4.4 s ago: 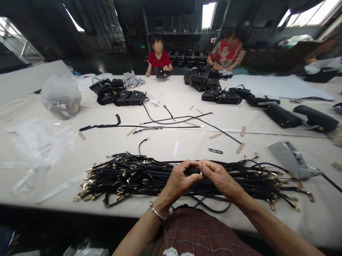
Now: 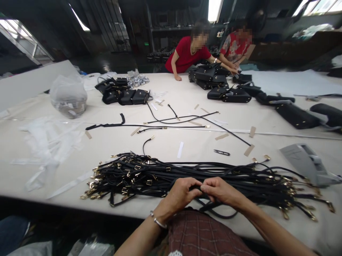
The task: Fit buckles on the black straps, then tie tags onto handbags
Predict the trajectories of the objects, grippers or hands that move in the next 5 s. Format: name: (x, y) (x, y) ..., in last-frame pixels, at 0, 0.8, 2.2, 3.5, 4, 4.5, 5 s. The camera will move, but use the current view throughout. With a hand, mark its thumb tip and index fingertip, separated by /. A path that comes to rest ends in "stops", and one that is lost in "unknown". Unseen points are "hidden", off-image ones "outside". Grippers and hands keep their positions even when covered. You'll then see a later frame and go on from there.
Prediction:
long black strap with gold clasp: (227, 131) (227, 131) (196, 155) (221, 165) (246, 185) (226, 173) (214, 175)
left hand: (201, 192)/(206, 188) (142, 157)/(141, 154) (204, 157)/(208, 163) unknown
right hand: (200, 187)/(208, 196) (233, 159)/(233, 162) (223, 183)/(213, 191) (287, 146)/(284, 146) unknown

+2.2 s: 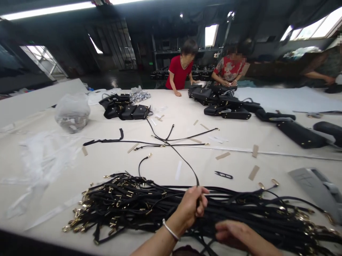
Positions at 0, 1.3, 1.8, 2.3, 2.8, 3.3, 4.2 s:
long black strap with gold clasp: (196, 178) (225, 190) (254, 221) (231, 202) (217, 203) (219, 207) outside
short black buckle strap: (139, 165) (139, 165) (139, 165) (139, 165) (139, 163) (129, 160) (168, 197)
right hand: (226, 220)/(216, 229) (296, 176)/(292, 176) unknown

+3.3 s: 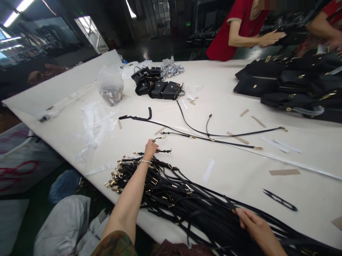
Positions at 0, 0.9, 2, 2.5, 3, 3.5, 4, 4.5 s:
long black strap with gold clasp: (251, 224) outside outside outside outside outside outside outside
short black buckle strap: (154, 142) (200, 215) outside outside outside outside outside outside
left hand: (156, 140)/(156, 140) (216, 197)/(209, 176) outside outside outside outside outside outside
right hand: (235, 209)/(235, 217) outside/(242, 246) outside outside outside outside outside outside

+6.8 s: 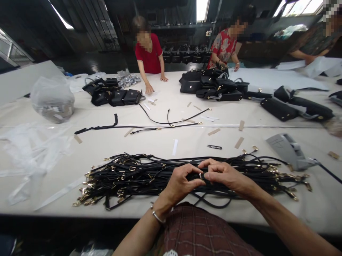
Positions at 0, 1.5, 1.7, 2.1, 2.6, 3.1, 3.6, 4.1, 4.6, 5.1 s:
short black buckle strap: (192, 177) (189, 174) (189, 173) (190, 175) (186, 175) (182, 165) (183, 168) (183, 173) (187, 176) (188, 178)
left hand: (205, 183)/(202, 174) (199, 178)/(196, 173) (198, 176)/(190, 173) (193, 175)/(191, 175) (184, 173)/(180, 176) (188, 169)/(186, 166) (192, 172)/(188, 167) (193, 181)/(188, 172) (197, 184)/(195, 170) (198, 187)/(197, 169)
right hand: (206, 176)/(216, 185) (198, 174)/(204, 180) (195, 177)/(196, 168) (197, 177)/(195, 171) (204, 174)/(204, 171) (198, 165)/(196, 168) (198, 160)/(198, 169) (190, 169)/(202, 184) (192, 174)/(204, 186) (192, 176)/(203, 185)

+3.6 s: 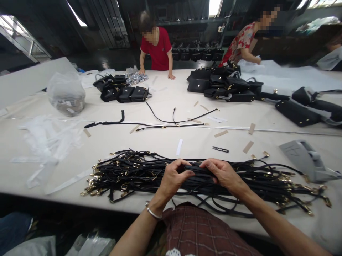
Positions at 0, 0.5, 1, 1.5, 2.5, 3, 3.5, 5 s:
long black strap with gold clasp: (224, 211) (223, 214) (223, 216) (224, 217) (227, 213) (219, 208) (215, 198) hidden
short black buckle strap: (187, 169) (186, 175) (190, 178) (192, 180) (183, 183) (186, 188) (186, 191) hidden
left hand: (196, 174)/(192, 169) (196, 184)/(192, 174) (200, 187)/(199, 173) (201, 190)/(202, 172) (180, 184)/(182, 181) (181, 188)/(185, 185) (183, 200)/(188, 191) (154, 155)/(156, 155)
right hand: (204, 162)/(203, 171) (194, 171)/(206, 187) (196, 177)/(208, 190) (196, 178)/(207, 189) (204, 187)/(205, 193) (205, 192)/(209, 201) (206, 196)/(200, 199) (207, 128)/(204, 129)

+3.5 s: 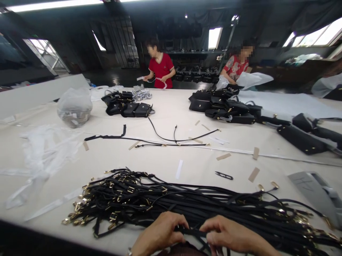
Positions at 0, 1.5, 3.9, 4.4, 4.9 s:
long black strap with gold clasp: (152, 143) (152, 143) (207, 207) (210, 204) (213, 200)
short black buckle strap: (151, 146) (151, 146) (151, 146) (148, 159) (162, 161)
left hand: (183, 243)/(188, 230) (152, 178)/(154, 178) (192, 205)/(191, 212) (139, 149)/(136, 152) (164, 153)/(162, 151)
right hand: (210, 242)/(203, 244) (209, 150)/(206, 150) (188, 196)/(188, 197) unknown

